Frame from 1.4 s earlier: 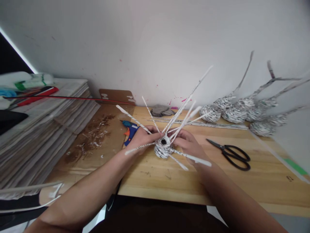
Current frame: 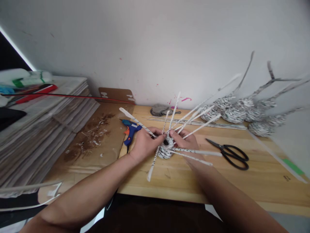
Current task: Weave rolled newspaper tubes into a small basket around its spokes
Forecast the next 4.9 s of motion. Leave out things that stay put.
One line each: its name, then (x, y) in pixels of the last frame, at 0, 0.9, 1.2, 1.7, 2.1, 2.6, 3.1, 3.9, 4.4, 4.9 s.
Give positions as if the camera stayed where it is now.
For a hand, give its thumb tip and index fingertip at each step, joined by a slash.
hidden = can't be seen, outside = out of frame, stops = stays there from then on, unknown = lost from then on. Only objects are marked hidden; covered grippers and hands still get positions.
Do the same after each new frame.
right hand: (169, 130)/(169, 134) (171, 133)/(174, 132) (171, 136)/(172, 136) (171, 138)/(172, 138) (172, 138)/(173, 137) (174, 130)/(174, 133) (169, 136)/(170, 135) (175, 143)/(176, 142) (171, 136)/(169, 137) (173, 135)/(171, 136)

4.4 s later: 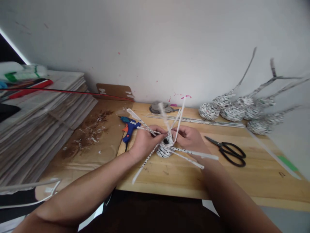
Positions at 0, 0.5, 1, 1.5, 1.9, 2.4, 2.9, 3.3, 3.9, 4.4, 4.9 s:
small woven newspaper basket with spokes: (165, 146) (165, 146) (162, 148) (164, 149) (164, 147) (167, 145) (170, 144) (168, 145) (167, 143) (168, 144) (169, 146)
left hand: (166, 134)/(166, 135) (167, 133)/(165, 132) (167, 136)/(166, 130) (166, 138)/(166, 134) (164, 134)/(163, 133) (164, 131)/(163, 131) (166, 142)/(167, 125) (169, 136)/(167, 131) (171, 134)/(160, 130) (168, 136)/(168, 129) (169, 136)/(165, 133)
right hand: (170, 133)/(168, 135) (171, 133)/(170, 133) (170, 135)/(166, 135) (165, 136)/(167, 133) (171, 133)/(172, 128) (165, 132)/(166, 129) (169, 129)/(170, 131) (167, 131)/(168, 133) (169, 129)/(171, 134) (167, 132)/(169, 133) (168, 126)/(172, 131)

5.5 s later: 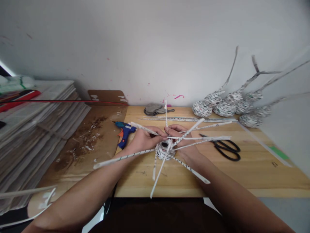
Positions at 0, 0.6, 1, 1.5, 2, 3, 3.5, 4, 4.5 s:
small woven newspaper basket with spokes: (165, 148) (165, 147) (162, 145) (162, 145) (162, 146) (163, 147) (161, 145) (162, 147) (159, 143)
left hand: (167, 138)/(167, 137) (165, 135)/(163, 134) (163, 134)/(162, 132) (164, 130)/(160, 129) (164, 131)/(158, 131) (165, 134)/(159, 133) (163, 132)/(158, 131) (163, 131)/(157, 132) (160, 130)/(154, 130)
right hand: (165, 127)/(168, 131) (165, 130)/(166, 134) (164, 129)/(165, 135) (165, 130)/(165, 134) (162, 131)/(165, 132) (164, 131)/(167, 132) (163, 132)/(165, 135) (164, 135)/(165, 133) (163, 131)/(164, 131)

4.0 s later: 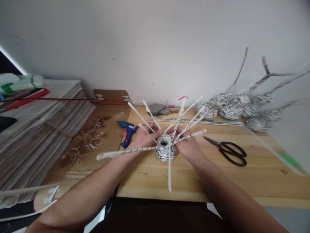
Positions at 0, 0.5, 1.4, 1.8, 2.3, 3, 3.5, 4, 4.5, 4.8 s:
left hand: (167, 132)/(160, 133) (164, 131)/(157, 131) (165, 132)/(164, 128) (165, 132)/(164, 131) (169, 133)/(164, 133) (165, 132)/(163, 132) (161, 132)/(161, 131) (160, 132)/(161, 131) (163, 132)/(163, 132) (164, 131)/(162, 132)
right hand: (167, 136)/(168, 134) (167, 132)/(167, 133) (168, 129)/(171, 134) (167, 129)/(173, 128) (167, 129)/(172, 133) (167, 130)/(170, 135) (171, 129)/(170, 132) (166, 136)/(167, 132) (175, 136)/(169, 131) (176, 139)/(167, 135)

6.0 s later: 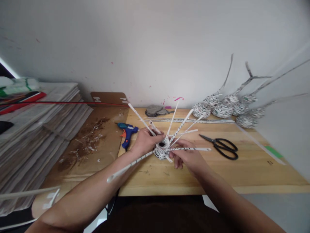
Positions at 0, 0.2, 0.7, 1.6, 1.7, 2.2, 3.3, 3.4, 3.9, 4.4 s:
small woven newspaper basket with spokes: (162, 148) (163, 149) (162, 150) (163, 143) (163, 143) (161, 145) (166, 146) (166, 146) (169, 147) (170, 148)
left hand: (167, 136)/(163, 134) (167, 135)/(163, 132) (166, 138)/(160, 141) (155, 138)/(160, 128) (156, 137)/(160, 128) (160, 134)/(156, 132) (166, 136)/(164, 136) (167, 136)/(163, 135) (169, 136)/(167, 136) (172, 138)/(169, 137)
right hand: (171, 149)/(166, 143) (170, 147)/(168, 143) (166, 137)/(168, 144) (162, 132)/(164, 135) (162, 132)/(163, 134) (161, 134)/(162, 135) (162, 129)/(164, 131) (163, 129)/(165, 131) (165, 128)/(168, 130) unknown

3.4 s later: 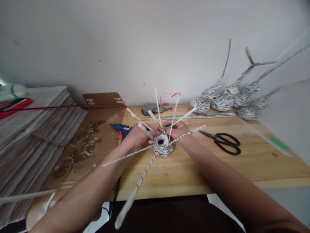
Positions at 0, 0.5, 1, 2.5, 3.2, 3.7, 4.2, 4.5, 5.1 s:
left hand: (163, 135)/(160, 135) (165, 135)/(164, 135) (169, 137)/(165, 136) (166, 129)/(162, 129) (165, 130)/(162, 131) (162, 129)/(160, 130) (161, 133)/(165, 133) (165, 131)/(163, 130) (165, 132)/(163, 132)

